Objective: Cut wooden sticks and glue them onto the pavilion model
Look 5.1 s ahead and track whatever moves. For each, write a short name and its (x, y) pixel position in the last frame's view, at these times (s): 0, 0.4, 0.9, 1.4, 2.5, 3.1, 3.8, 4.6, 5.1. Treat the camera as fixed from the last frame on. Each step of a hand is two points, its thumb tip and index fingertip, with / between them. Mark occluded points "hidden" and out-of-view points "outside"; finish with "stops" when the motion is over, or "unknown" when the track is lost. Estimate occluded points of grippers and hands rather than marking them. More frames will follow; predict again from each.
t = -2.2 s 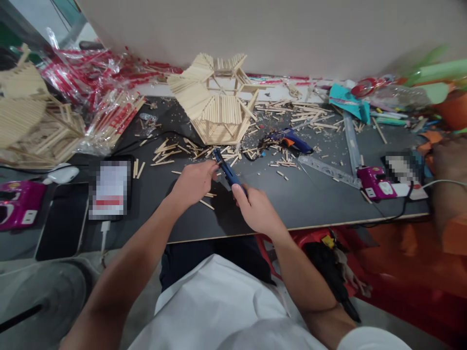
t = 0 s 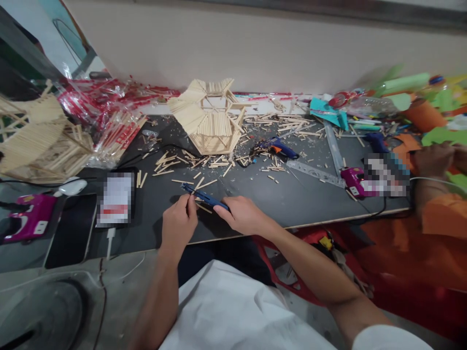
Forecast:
blue ratchet cutter: (209, 200) (209, 200) (208, 203) (208, 203) (244, 199) (252, 199) (249, 195) stops
short wooden stick: (193, 192) (194, 191) (192, 193) (193, 193) hidden hidden (250, 155) (235, 135) (240, 134)
left hand: (193, 198)/(196, 201) (192, 199)/(195, 203) (190, 200)/(193, 204) (191, 201)/(193, 203) (191, 178)/(194, 177) (230, 164)/(233, 167) (253, 161)/(248, 167) (242, 131)/(233, 148) (243, 143)/(240, 125)
right hand: (213, 207)/(224, 213) (213, 208)/(223, 213) (213, 209)/(223, 214) (213, 210)/(223, 214) (246, 212)/(252, 195) (250, 209)/(262, 186) (246, 166)/(250, 153) (230, 148)/(231, 127) (238, 143)/(242, 120)

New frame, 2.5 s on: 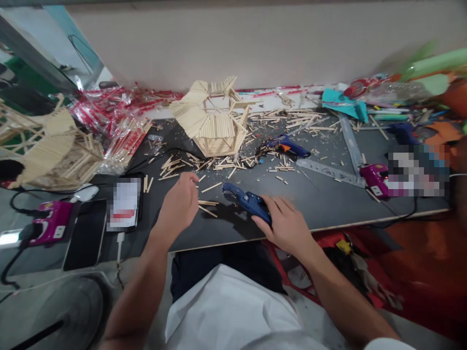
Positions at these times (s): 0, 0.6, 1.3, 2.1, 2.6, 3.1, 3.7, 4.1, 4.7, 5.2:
blue ratchet cutter: (250, 202) (259, 202) (255, 199) stops
blue hot glue gun: (285, 145) (285, 145) (285, 145) (285, 145) (285, 145) (285, 145) (285, 145) (285, 145) (295, 133) hidden
short wooden stick: hidden hidden (255, 156) (237, 137) (242, 136) (244, 139) (246, 136) (239, 137) hidden hidden
left hand: (194, 182)/(198, 181) (234, 166)/(238, 168) (258, 163)/(253, 169) (244, 133)/(235, 151) (246, 145)/(243, 126) (244, 149)/(248, 129) (246, 150)/(246, 125) (237, 150)/(236, 126) (214, 135)/(210, 113) (219, 135)/(215, 114)
right hand: (252, 216)/(259, 198) (257, 212)/(269, 187) (250, 168)/(255, 155) (232, 151)/(232, 129) (241, 146)/(243, 120) (240, 151)/(246, 129) (246, 141)/(247, 127) (272, 125)/(272, 120) (289, 143)/(297, 138) unknown

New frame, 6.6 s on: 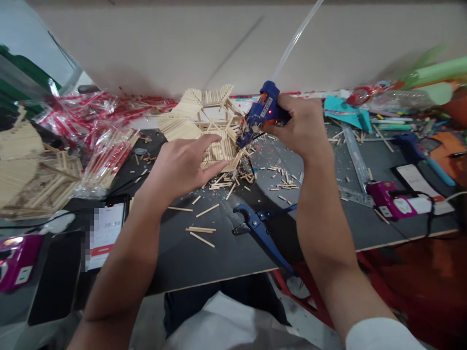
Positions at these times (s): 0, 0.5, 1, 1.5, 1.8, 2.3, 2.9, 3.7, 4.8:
blue hot glue gun: (263, 110) (264, 109) (265, 105) (265, 102) (266, 101) (268, 97) (285, 90) (289, 89) (311, 86)
left hand: (224, 163)/(218, 139) (225, 163)/(218, 139) (226, 164)/(219, 141) (226, 164)/(220, 140) (226, 163)/(220, 139) (230, 159)/(224, 138) (234, 158)/(228, 139) (238, 160)/(228, 138) (234, 160)/(227, 138)
right hand: (256, 128)/(274, 121) (256, 126)/(269, 119) (254, 122)/(268, 114) (255, 118)/(266, 109) (256, 115)/(266, 105) (258, 112)/(265, 101) (271, 109)/(282, 99) (277, 112)/(294, 103) (292, 108)/(304, 99)

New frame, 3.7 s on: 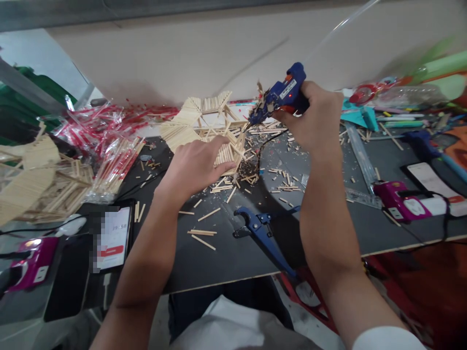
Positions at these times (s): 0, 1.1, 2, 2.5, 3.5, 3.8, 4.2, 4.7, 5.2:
blue hot glue gun: (282, 94) (304, 89) (296, 99) (290, 142) (292, 160) stops
left hand: (236, 164)/(226, 143) (231, 164)/(225, 143) (227, 163)/(222, 142) (167, 138)/(181, 142) (224, 246)/(213, 242) (235, 240)/(223, 239) (214, 228)/(211, 232) (215, 234)/(214, 239) (209, 192)/(208, 195)
right hand: (273, 116)/(289, 106) (289, 110)/(300, 101) (286, 118)/(304, 113) (283, 151)/(295, 152) (222, 256)/(214, 240) (226, 250)/(218, 237) (239, 169)/(232, 154) (237, 161)/(229, 149) (236, 160)/(229, 145)

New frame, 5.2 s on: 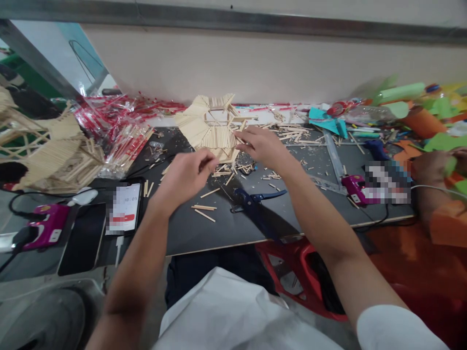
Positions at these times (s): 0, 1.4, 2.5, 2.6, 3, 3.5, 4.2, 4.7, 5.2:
left hand: (218, 163)/(216, 168) (234, 135)/(233, 137) (230, 136)/(234, 136) (230, 136)/(234, 137) (231, 136)/(234, 137) (231, 136)/(233, 137) (230, 137)/(231, 131) (233, 142)/(238, 141) (240, 154)/(246, 140)
right hand: (237, 146)/(232, 135) (236, 147)/(232, 136) (238, 147)/(233, 144) (238, 147)/(233, 144) (238, 147)/(234, 143) (239, 148)/(234, 144) (240, 146)/(234, 143) (243, 148)/(237, 146) (238, 139)/(241, 148)

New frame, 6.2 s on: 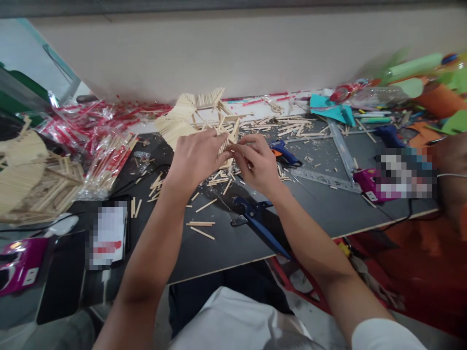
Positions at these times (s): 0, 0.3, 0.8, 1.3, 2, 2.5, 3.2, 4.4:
left hand: (229, 152)/(229, 139) (230, 152)/(229, 138) (227, 147)/(223, 140) (222, 146)/(221, 141) (226, 120)/(224, 115) (230, 130)/(234, 130) (215, 135)/(219, 137) (225, 140)/(228, 143)
right hand: (237, 155)/(227, 149) (236, 156)/(227, 150) (232, 198)/(236, 186) (231, 200)/(231, 191) (218, 133)/(229, 130) (229, 128)/(233, 125) (229, 155)/(227, 139) (229, 154)/(230, 145)

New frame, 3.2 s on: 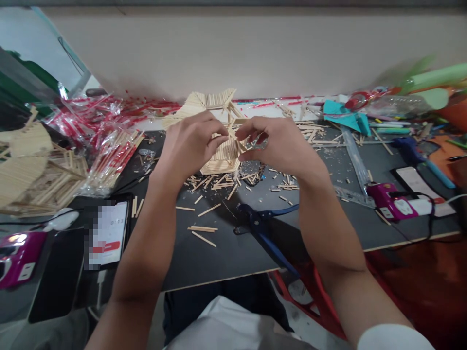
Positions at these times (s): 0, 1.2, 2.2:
left hand: (225, 138)/(228, 140) (234, 143)/(238, 146) (234, 142)/(235, 144)

